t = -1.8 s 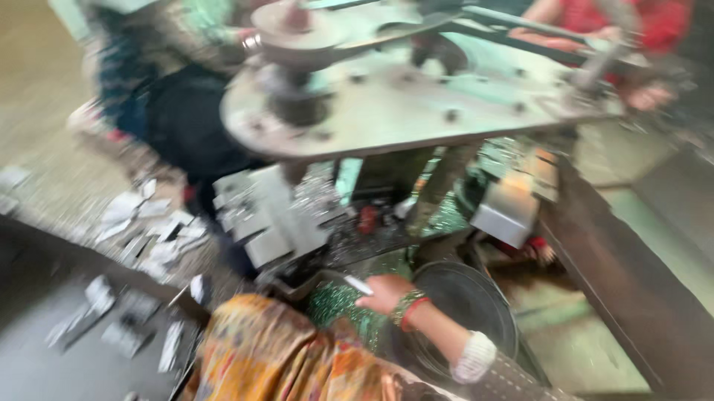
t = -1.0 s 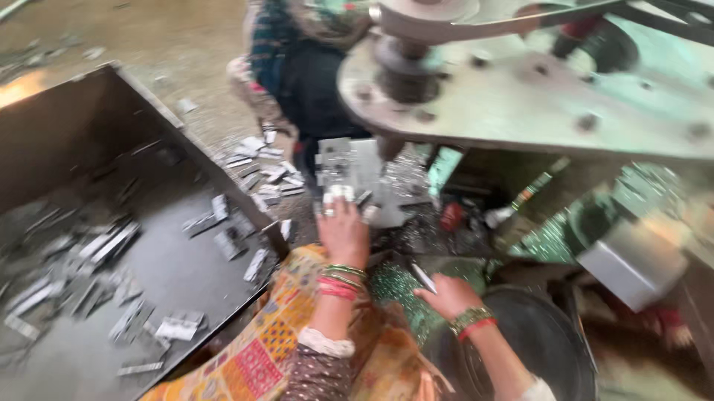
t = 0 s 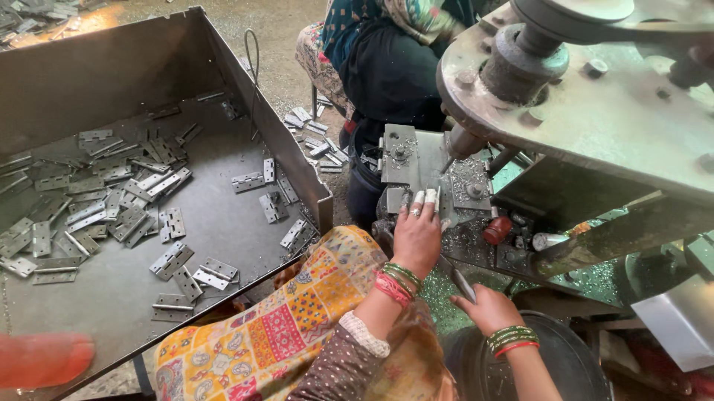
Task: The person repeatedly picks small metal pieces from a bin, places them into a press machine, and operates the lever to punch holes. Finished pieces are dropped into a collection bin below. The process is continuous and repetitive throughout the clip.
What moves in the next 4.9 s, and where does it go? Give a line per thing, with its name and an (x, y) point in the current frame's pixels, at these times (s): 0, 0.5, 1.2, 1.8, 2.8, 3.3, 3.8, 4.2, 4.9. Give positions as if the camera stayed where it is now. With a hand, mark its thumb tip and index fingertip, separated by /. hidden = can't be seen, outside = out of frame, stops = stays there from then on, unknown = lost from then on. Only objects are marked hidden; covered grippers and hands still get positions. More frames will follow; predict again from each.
metal press lever handle: (462, 284) (455, 295) (447, 297) (448, 295) (449, 281) (450, 289) (445, 296) (456, 277) (454, 281)
steel butt hinge: (431, 200) (431, 183) (426, 175) (424, 178) (413, 155) (427, 156) (424, 159) (427, 183) (426, 188)
left hand: (437, 225)/(434, 213) (435, 199)/(430, 183) (430, 194)/(427, 186) (428, 198)/(425, 188) (423, 178)/(422, 175) (427, 183)/(426, 181) (424, 181)/(424, 180) (430, 210)/(428, 204) (428, 202)/(425, 185)
right hand: (453, 297)/(477, 303) (450, 310)/(466, 310) (443, 309)/(460, 313) (444, 307)/(460, 309) (440, 298)/(460, 301) (442, 306)/(460, 312) (440, 304)/(455, 304) (449, 291)/(470, 300) (447, 292)/(466, 300)

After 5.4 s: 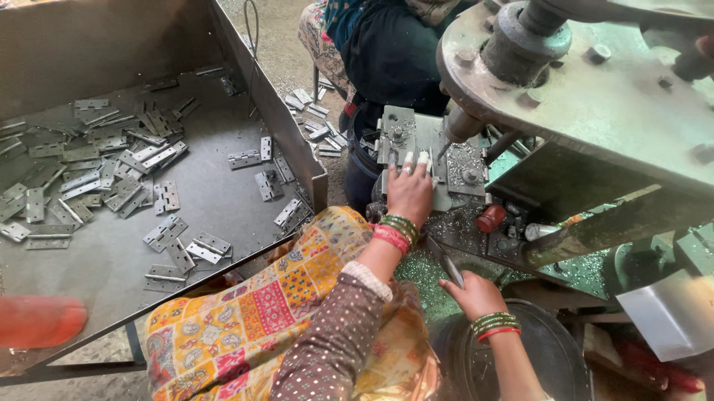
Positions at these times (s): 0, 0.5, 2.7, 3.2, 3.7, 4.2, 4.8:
metal press lever handle: (451, 268) (443, 281) hidden (457, 274) (460, 274) (454, 284) (453, 278)
steel butt hinge: (427, 165) (427, 155) (437, 138) stops
steel butt hinge: (209, 248) (209, 248) (197, 233) (342, 184) (431, 186) (434, 173) (431, 167)
left hand: (427, 185)/(425, 179) (424, 181)/(422, 173) (212, 224)/(207, 223) (337, 214)/(353, 193) (440, 213)/(436, 193) (441, 195)/(434, 177) (439, 194)/(433, 177)
right hand: (442, 282)/(462, 293) (435, 292)/(451, 295) (404, 253)/(423, 260) (447, 284)/(464, 290) (450, 288)/(465, 285) (441, 284)/(458, 286) (447, 295)/(461, 297)

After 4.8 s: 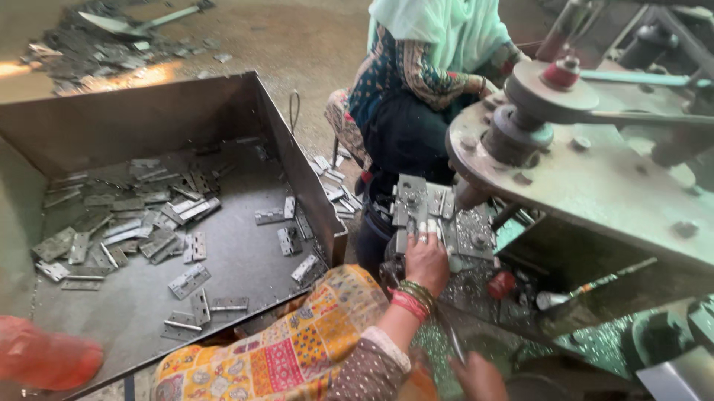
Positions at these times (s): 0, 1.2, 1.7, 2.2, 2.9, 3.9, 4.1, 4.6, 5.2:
steel butt hinge: (432, 231) (432, 225) (424, 225) (431, 219) (428, 218) (429, 216) (432, 210) (434, 244) (445, 235)
left hand: (439, 255)/(434, 240) (436, 247)/(432, 239) (431, 248)/(428, 240) (438, 238)/(433, 235) (432, 238)/(430, 234) (432, 233)/(431, 228) (435, 232)/(433, 226) (437, 273)/(434, 258) (440, 253)/(436, 241)
right hand: (449, 361)/(464, 365) (458, 363)/(476, 369) (453, 356)/(470, 352) (457, 351)/(474, 351) (452, 354)/(471, 357) (454, 356)/(472, 365) (452, 360)/(470, 367) (452, 353)/(472, 358) (446, 348)/(464, 354)

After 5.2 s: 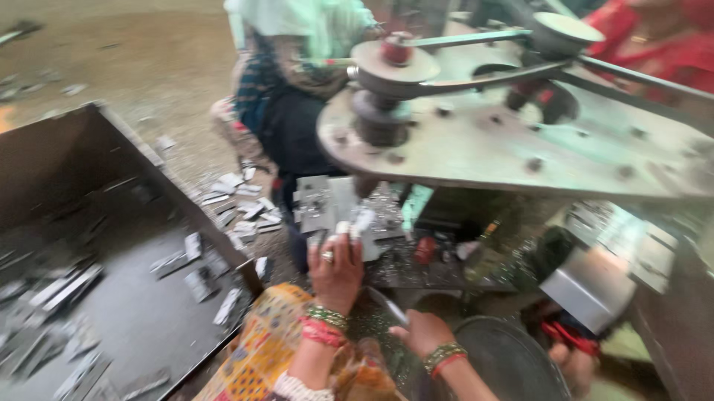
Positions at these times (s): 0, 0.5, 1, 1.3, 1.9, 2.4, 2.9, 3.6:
metal press lever handle: (395, 311) (403, 311) (405, 323) (409, 309) (404, 316) (409, 313) (408, 308) (400, 327)
steel butt hinge: (355, 228) (363, 234) (358, 226) (358, 222) (356, 221) (352, 213) (353, 213) (345, 204)
left hand: (356, 247)/(348, 238) (366, 258)/(356, 247) (365, 242)/(359, 233) (364, 242)/(359, 233) (362, 237)/(357, 227) (361, 231)/(358, 229) (360, 238)/(356, 231) (353, 226)/(352, 224)

